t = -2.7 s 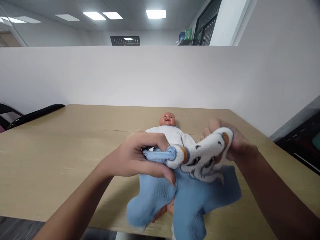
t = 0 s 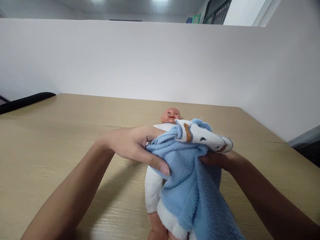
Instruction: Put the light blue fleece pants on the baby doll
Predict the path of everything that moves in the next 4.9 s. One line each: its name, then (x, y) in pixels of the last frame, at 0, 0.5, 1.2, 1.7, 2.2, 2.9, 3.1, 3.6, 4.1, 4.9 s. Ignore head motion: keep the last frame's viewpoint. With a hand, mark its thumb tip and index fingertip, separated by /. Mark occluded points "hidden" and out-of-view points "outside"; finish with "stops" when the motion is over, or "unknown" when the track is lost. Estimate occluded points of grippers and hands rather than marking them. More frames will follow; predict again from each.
light blue fleece pants: (193, 173) (186, 172) (183, 205) (173, 212) (171, 181) (164, 229) (165, 226) (168, 223) (169, 198) (179, 209)
left hand: (165, 173)/(167, 165) (152, 199)/(172, 182) (169, 211)/(178, 196) (164, 217)/(161, 207) (162, 168)/(164, 165) (146, 227)/(148, 200) (150, 225)/(152, 205) (150, 218)/(151, 195) (146, 192)/(148, 188) (182, 205)/(173, 183)
right hand: (196, 159)/(178, 142) (197, 170)/(175, 144) (196, 213)/(169, 187) (176, 211)/(173, 208) (171, 172)/(168, 166) (168, 220)/(167, 213) (170, 216)/(165, 200) (174, 224)/(161, 189) (173, 208)/(171, 187) (193, 190)/(187, 184)

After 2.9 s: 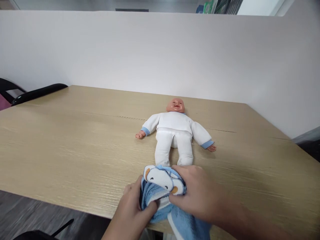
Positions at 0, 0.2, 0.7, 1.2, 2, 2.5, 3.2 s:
light blue fleece pants: (169, 200) (170, 199) (172, 196) (174, 177) (183, 184) (190, 180) (190, 181)
left hand: (154, 198)/(155, 179) (156, 197)/(158, 183) (157, 191)/(158, 175) (154, 170)/(156, 169) (185, 180)/(178, 165) (191, 171)/(192, 162) (192, 175)/(196, 170)
right hand: (173, 192)/(172, 187) (174, 191)/(170, 179) (177, 197)/(167, 170) (177, 183)/(176, 168) (195, 171)/(190, 168) (207, 169)/(195, 163) (214, 196)/(191, 176)

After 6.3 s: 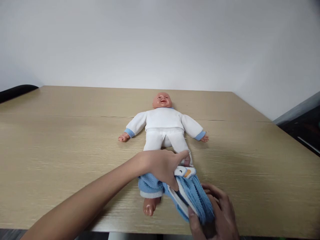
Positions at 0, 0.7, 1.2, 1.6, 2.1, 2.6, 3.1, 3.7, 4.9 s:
light blue fleece pants: (180, 189) (181, 186) (181, 183) (179, 179) (179, 178) (173, 169) (173, 166) (168, 161) (170, 159)
left hand: (176, 193)/(184, 165) (182, 190)/(190, 160) (182, 184)/(188, 160) (178, 182)/(186, 159) (178, 189)/(180, 173) (154, 158)/(152, 155) (152, 149)/(153, 148) (149, 127)/(149, 129) (145, 144)/(147, 138)
right hand: (195, 205)/(194, 199) (202, 199)/(188, 181) (197, 193)/(190, 184) (193, 188)/(192, 177) (197, 182)/(194, 173) (196, 153)/(194, 154) (190, 144)/(187, 145) (187, 135)/(187, 136) (190, 149)/(184, 138)

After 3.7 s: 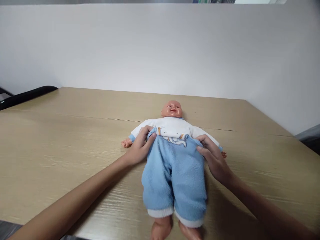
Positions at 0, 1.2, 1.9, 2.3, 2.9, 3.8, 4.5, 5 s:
light blue fleece pants: (174, 172) (175, 169) (178, 167) (175, 169) (173, 168) (175, 166) stops
left hand: (156, 133)/(156, 136) (150, 151)/(153, 144) (156, 139)/(158, 139) (154, 139)/(154, 141) (154, 131)/(155, 133) (152, 132)/(154, 135) (155, 131)/(155, 134) (151, 129)/(151, 132)
right hand: (195, 145)/(195, 146) (198, 161)/(191, 148) (195, 143)/(190, 140) (198, 145)/(192, 140) (199, 138)/(198, 142) (197, 138)/(191, 137) (196, 136)/(194, 140) (196, 131)/(198, 135)

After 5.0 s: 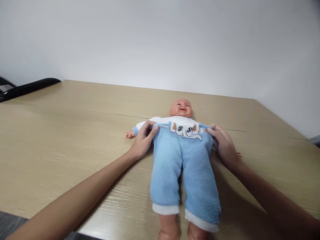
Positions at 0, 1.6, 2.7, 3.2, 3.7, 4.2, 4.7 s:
left hand: (158, 126)/(158, 129) (150, 126)/(152, 125) (160, 116)/(158, 118) (168, 118)/(166, 119) (167, 118)/(167, 120) (165, 134)/(166, 129) (153, 135)/(158, 132)
right hand: (206, 130)/(207, 134) (163, 119)/(156, 116) (163, 120)/(169, 121) (166, 117)/(172, 118) (173, 119)/(179, 122) stops

